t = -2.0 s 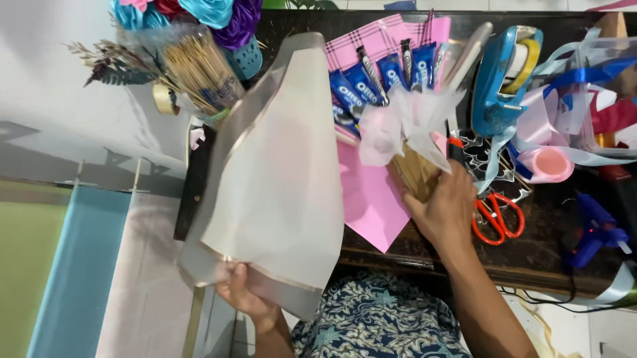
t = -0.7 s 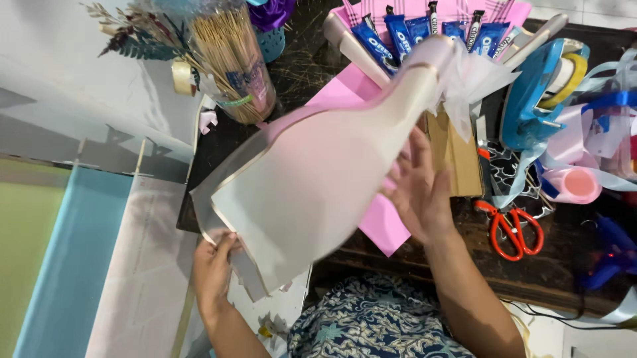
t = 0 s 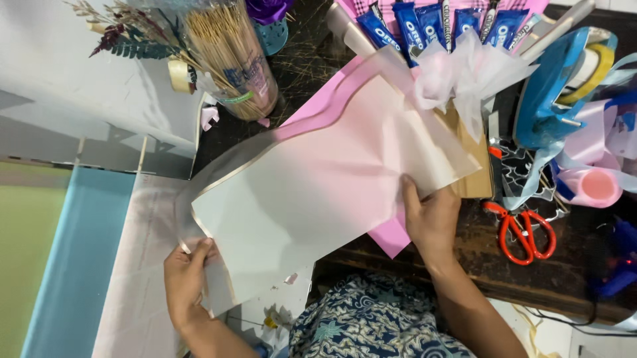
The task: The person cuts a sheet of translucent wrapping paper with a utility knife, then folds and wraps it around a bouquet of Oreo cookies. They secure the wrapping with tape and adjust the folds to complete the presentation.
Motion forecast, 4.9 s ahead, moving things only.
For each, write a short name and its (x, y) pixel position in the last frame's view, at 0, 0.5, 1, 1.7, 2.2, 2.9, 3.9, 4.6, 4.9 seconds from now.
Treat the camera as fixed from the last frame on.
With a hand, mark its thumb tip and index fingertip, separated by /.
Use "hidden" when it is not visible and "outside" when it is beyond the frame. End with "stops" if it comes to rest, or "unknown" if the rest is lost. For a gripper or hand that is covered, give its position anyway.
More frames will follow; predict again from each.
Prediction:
black and orange utility knife: (496, 159) (496, 159) (496, 159) (496, 159) (496, 159) (496, 159) (495, 156) (498, 224) (512, 272)
left hand: (209, 246)/(211, 247) (213, 237)/(225, 238) (264, 208)/(275, 217) (262, 195)/(267, 190) (269, 191)/(270, 185) (356, 181)/(365, 171) (396, 203)/(379, 159) (379, 199)/(376, 159) (377, 196)/(374, 157)
right hand: (409, 183)/(418, 185) (432, 243)/(427, 261) (358, 264)/(314, 245) (428, 174)/(465, 137) (368, 193)/(377, 169) (347, 202)/(357, 174) (492, 178)/(492, 176) (494, 244)/(506, 226) (511, 286)/(514, 266)

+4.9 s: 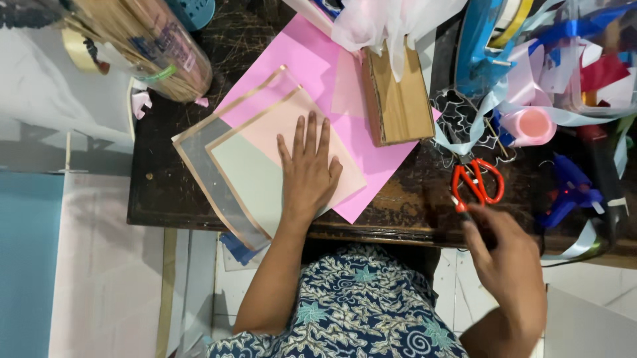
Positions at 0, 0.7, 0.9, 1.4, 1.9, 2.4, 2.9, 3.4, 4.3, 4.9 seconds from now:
black and orange utility knife: (466, 216) (375, 210) (371, 210) (372, 205) (382, 204) (379, 176) (364, 157) (351, 144) (319, 95) (345, 88)
left hand: (336, 164)/(327, 125) (342, 167)/(331, 125) (342, 167)/(332, 125) (342, 167)/(333, 125) (358, 191)/(334, 125) (357, 191)/(333, 124) (327, 147)/(329, 118) (326, 151)/(314, 94) (328, 152)/(297, 74) (329, 150)/(297, 74)
right hand: (469, 232)/(471, 213) (375, 228)/(377, 204) (374, 226)/(377, 206) (372, 224)/(374, 203) (383, 223)/(380, 203) (380, 198)/(373, 180) (369, 181)/(359, 162) (355, 165)/(348, 148) (321, 133)/(324, 104) (351, 119)/(356, 100)

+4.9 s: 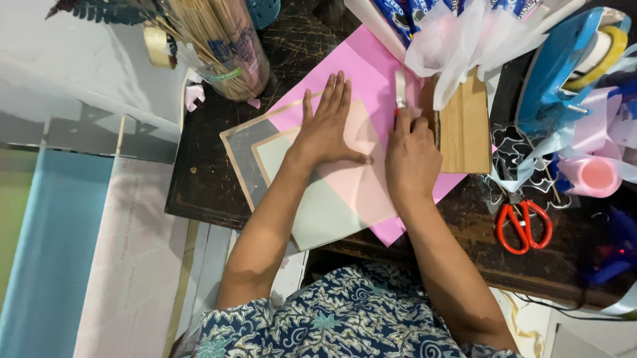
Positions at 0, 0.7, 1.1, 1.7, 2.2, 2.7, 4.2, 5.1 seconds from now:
translucent gold-edged wrapping paper: (311, 167) (311, 166) (310, 165) (307, 164) (311, 164) (308, 163) (330, 150) (342, 150)
black and orange utility knife: (401, 111) (415, 129) stops
left hand: (370, 168)/(350, 88) (374, 171)/(351, 89) (374, 173)/(350, 89) (372, 170)/(351, 89) (373, 175)/(350, 91) (374, 173)/(351, 90) (310, 168)/(314, 158) (304, 147)/(302, 144)
right hand: (398, 140)/(406, 121) (373, 176)/(388, 174) (376, 176)/(392, 164) (376, 185)/(383, 178) (387, 194)/(398, 186) (377, 199)/(390, 186) (336, 189)/(335, 186) (343, 197)/(341, 193)

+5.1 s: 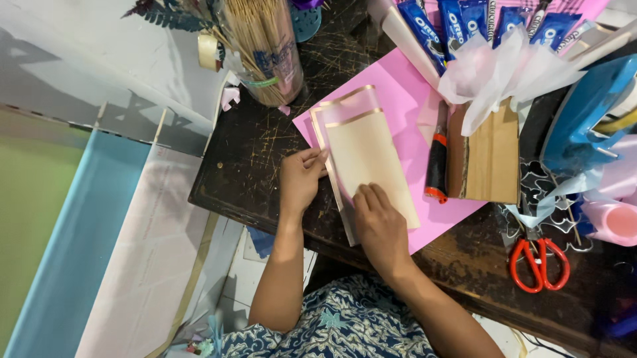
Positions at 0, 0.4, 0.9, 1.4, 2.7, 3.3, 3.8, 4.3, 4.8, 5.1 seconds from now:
translucent gold-edged wrapping paper: (364, 164) (363, 165) (362, 164) (349, 160) (360, 163) stops
Oreo bouquet with cardboard base: (493, 80) (493, 80) (493, 80) (493, 80) (508, 72) (516, 74) stops
black and orange utility knife: (438, 152) (438, 152) (438, 152) (438, 152) (438, 152) (452, 257) (432, 239) (433, 242) (428, 215) (418, 179)
left hand: (328, 157)/(326, 154) (325, 157)/(327, 154) (325, 157)/(323, 154) (321, 157)/(318, 153) (401, 188)/(390, 150) (395, 186)/(388, 149) (398, 191)/(390, 150) (406, 228)/(397, 153) (408, 227)/(395, 152) (404, 224)/(389, 150)
right hand: (359, 210)/(357, 206) (350, 213)/(351, 207) (340, 219)/(351, 199) (356, 190)/(361, 157) (466, 182)/(480, 178) (459, 288)/(461, 265) (431, 270)/(428, 245) (433, 277)/(431, 248) (431, 246)/(424, 222) (422, 206)/(413, 185)

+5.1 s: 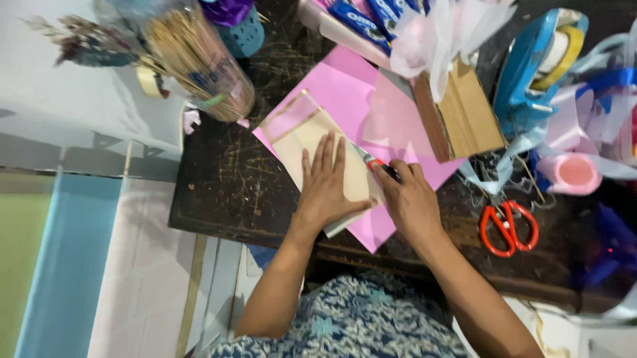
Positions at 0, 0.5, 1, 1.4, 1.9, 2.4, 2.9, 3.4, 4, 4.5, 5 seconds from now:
translucent gold-edged wrapping paper: (318, 161) (328, 164) (328, 165) (327, 166) (327, 165) (326, 164) (319, 162) (325, 166) (338, 162) (357, 151) (352, 162)
black and orange utility knife: (379, 167) (377, 164) (355, 133) (342, 115) (338, 111) (364, 123) (440, 190) (451, 191) stops
left hand: (373, 213)/(346, 145) (339, 169)/(331, 119) (342, 169)/(320, 103) (341, 168)/(317, 102) (341, 170)/(317, 104) (339, 171)/(318, 106) (324, 183)/(284, 149) (297, 184)/(274, 162) (318, 187)/(282, 162) (314, 175)/(310, 172) (314, 186)/(305, 172)
right hand: (387, 192)/(375, 173) (388, 192)/(374, 171) (365, 159)/(352, 141) (355, 138)/(342, 122) (350, 135)/(339, 119) (371, 147)/(366, 122) (438, 213)/(442, 194) (407, 208)/(414, 190) (350, 211)/(363, 183) (363, 203)/(368, 181) (335, 224)/(333, 210)

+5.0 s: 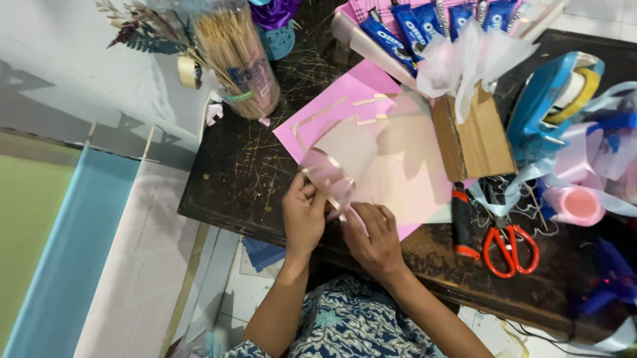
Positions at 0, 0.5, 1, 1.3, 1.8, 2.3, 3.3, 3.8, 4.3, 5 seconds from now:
translucent gold-edged wrapping paper: (368, 169) (398, 155) (373, 166) (375, 161) (376, 160) (379, 165) (392, 162) (394, 167) (397, 169) (387, 163)
left hand: (329, 188)/(321, 174) (383, 194)/(381, 170) (321, 150)/(322, 170) (321, 162)/(325, 182) (310, 144)/(306, 161) (324, 139)/(321, 146) (401, 202)/(388, 157) (395, 191)/(381, 148) (397, 208)/(380, 144) (389, 211)/(362, 151)
right hand: (344, 228)/(344, 214) (414, 225)/(418, 227) (358, 248)/(375, 222) (357, 225)/(360, 217) (357, 245)/(362, 232) (385, 229)/(381, 230) (406, 221)/(414, 226) (411, 229)/(411, 224) (401, 233)/(399, 230) (404, 229)/(405, 218)

